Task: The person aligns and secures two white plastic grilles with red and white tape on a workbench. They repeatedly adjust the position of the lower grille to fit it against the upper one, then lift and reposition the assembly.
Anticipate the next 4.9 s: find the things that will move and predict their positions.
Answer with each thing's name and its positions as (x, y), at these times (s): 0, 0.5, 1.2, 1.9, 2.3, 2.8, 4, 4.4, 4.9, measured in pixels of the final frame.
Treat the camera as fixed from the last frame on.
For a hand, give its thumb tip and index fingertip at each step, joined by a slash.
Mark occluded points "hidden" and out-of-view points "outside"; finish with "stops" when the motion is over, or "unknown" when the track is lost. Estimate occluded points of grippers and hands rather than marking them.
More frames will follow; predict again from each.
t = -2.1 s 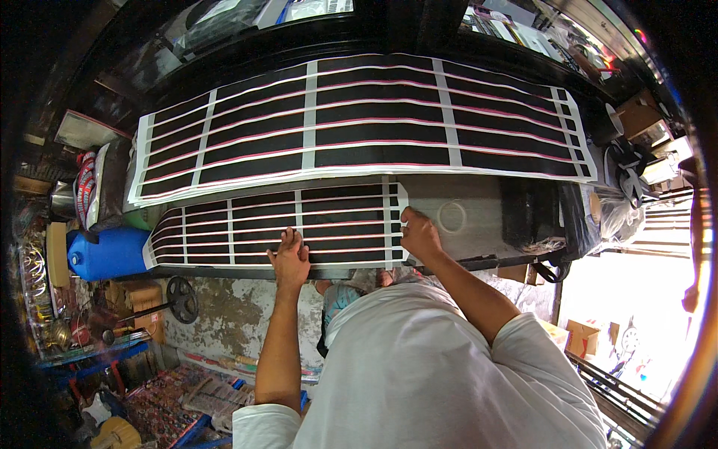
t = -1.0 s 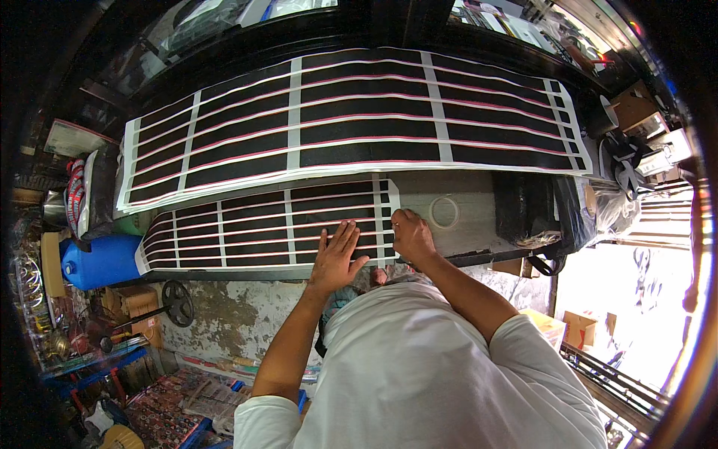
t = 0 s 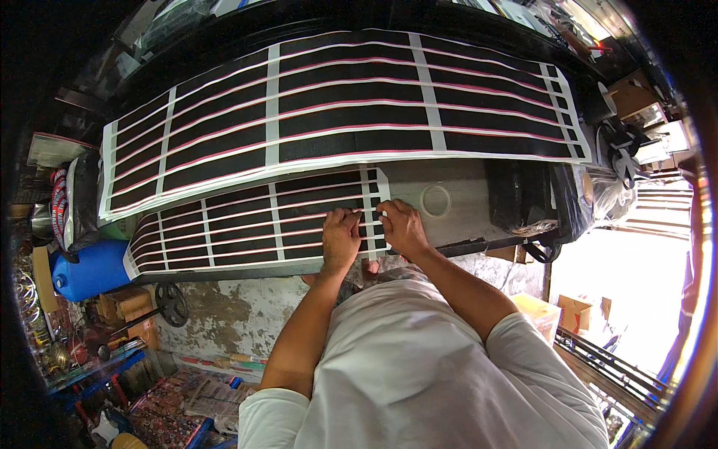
left hand: (357, 220)/(357, 215) (357, 220)/(361, 213) (354, 222)/(356, 211) (364, 227)/(364, 216) (368, 227)/(366, 212) (367, 226)/(366, 212) (278, 231)/(266, 217) stops
right hand: (385, 218)/(382, 210) (387, 219)/(382, 210) (385, 220)/(384, 209) (384, 225)/(383, 214) (386, 221)/(383, 208) (385, 223)/(384, 208) (374, 206)/(380, 195) (378, 202)/(385, 189) (399, 195)/(401, 194)

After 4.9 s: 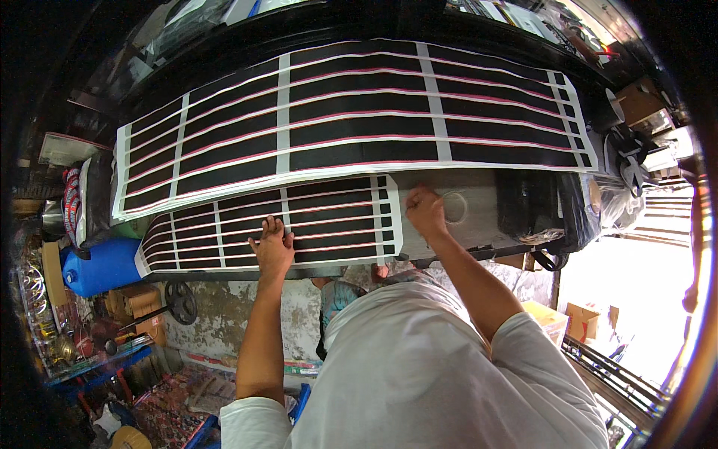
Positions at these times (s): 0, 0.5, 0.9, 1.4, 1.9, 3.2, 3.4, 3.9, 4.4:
left hand: (290, 235)/(278, 221) (289, 236)/(277, 222) (290, 236)/(277, 221) (290, 236)/(278, 222) (289, 236)/(278, 222) (308, 233)/(304, 223) (301, 223)/(302, 214) stops
right hand: (408, 201)/(409, 200) (384, 210)/(388, 203) (388, 205)/(389, 200) (388, 207)/(391, 202) stops

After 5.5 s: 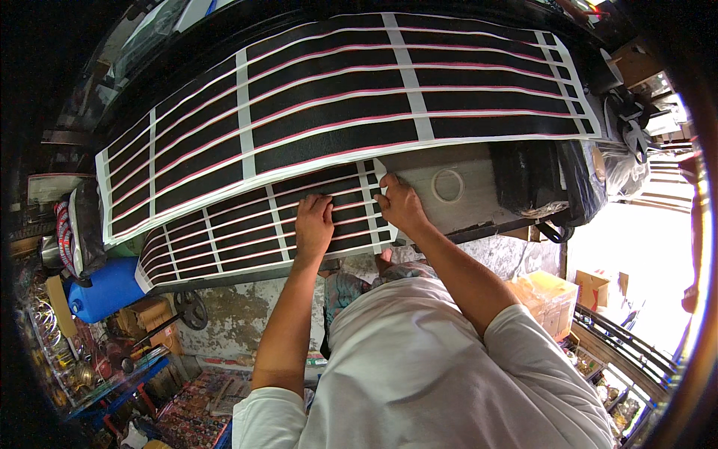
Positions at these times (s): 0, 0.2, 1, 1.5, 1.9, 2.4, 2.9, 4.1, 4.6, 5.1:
left hand: (329, 205)/(328, 198) (330, 205)/(329, 198) (356, 200)/(357, 192) (362, 200)/(364, 192) (365, 204)/(364, 188) (364, 203)/(367, 189) (356, 203)/(358, 189) (278, 220)/(268, 205) stops
right hand: (379, 197)/(384, 185) (379, 197)/(384, 184) (380, 195)/(385, 184) (379, 199)/(383, 187) (379, 199)/(381, 184) (381, 201)/(381, 182) (376, 196)/(379, 184) (371, 179)/(381, 177) stops

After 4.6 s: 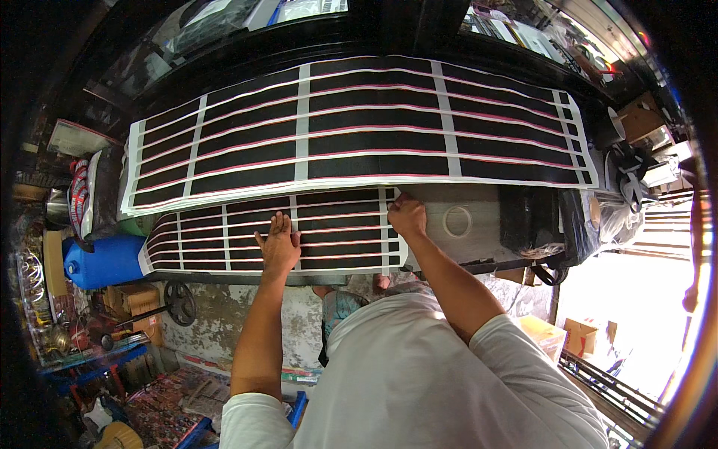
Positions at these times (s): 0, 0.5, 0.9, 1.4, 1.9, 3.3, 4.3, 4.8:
left hand: (295, 232)/(286, 216) (297, 233)/(287, 215) (336, 239)/(327, 217) (351, 234)/(339, 213) (374, 220)/(369, 209) (382, 213)/(384, 197) (293, 219)/(285, 200) (296, 220)/(287, 200)
right hand: (391, 205)/(397, 203) (391, 205)/(399, 205) (392, 206)/(401, 208) (392, 207)/(401, 211) (392, 208)/(401, 212) (387, 213)/(395, 211) (387, 192)/(393, 190) (388, 185)/(397, 181)

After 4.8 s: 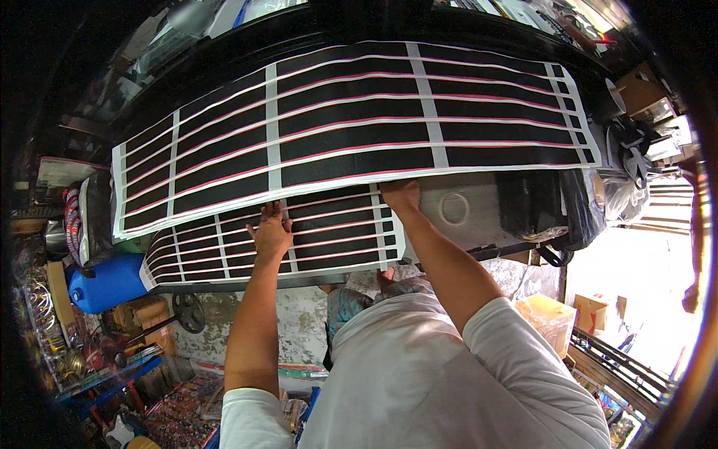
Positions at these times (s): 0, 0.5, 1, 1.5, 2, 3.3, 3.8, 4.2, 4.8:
striped black and white grille sheet: (267, 237) (266, 239) (264, 237) (266, 238) (266, 236) (267, 245) (273, 242) (278, 247) (315, 236)
left hand: (288, 222)/(278, 202) (287, 225)/(276, 206) (300, 219)/(289, 199) (355, 211)/(350, 192) (357, 192)/(358, 182) (358, 197)/(357, 190) (362, 196)/(357, 188) (349, 188)/(355, 177) (351, 193)/(349, 175)
right hand: (379, 176)/(388, 171) (380, 181)/(388, 175) (382, 186)/(385, 180) (384, 189)/(386, 181) (383, 188)/(383, 176) (371, 189)/(380, 174) (370, 186)/(378, 178) (359, 197)/(369, 192) (355, 195)/(364, 182)

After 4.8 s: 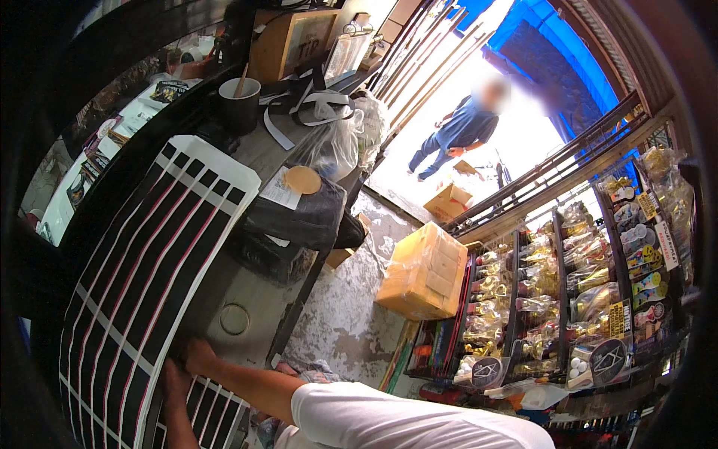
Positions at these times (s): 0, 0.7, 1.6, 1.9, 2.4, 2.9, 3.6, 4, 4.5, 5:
striped black and white grille sheet: (204, 418) (204, 415) (203, 414) (203, 414) (208, 408) (196, 409) (195, 400) stops
left hand: (186, 367)/(173, 356) (188, 362)/(170, 349) (187, 367)/(168, 348) (182, 366)/(167, 352) (192, 380)/(176, 371) (240, 421)/(208, 411) unknown
right hand: (189, 368)/(184, 351) (192, 368)/(187, 350) (187, 363)/(185, 350) (186, 363)/(182, 347) (190, 362)/(181, 343) (223, 371)/(222, 351) (217, 376)/(217, 359) (220, 376)/(220, 362) (215, 376)/(214, 358) (223, 382)/(222, 372)

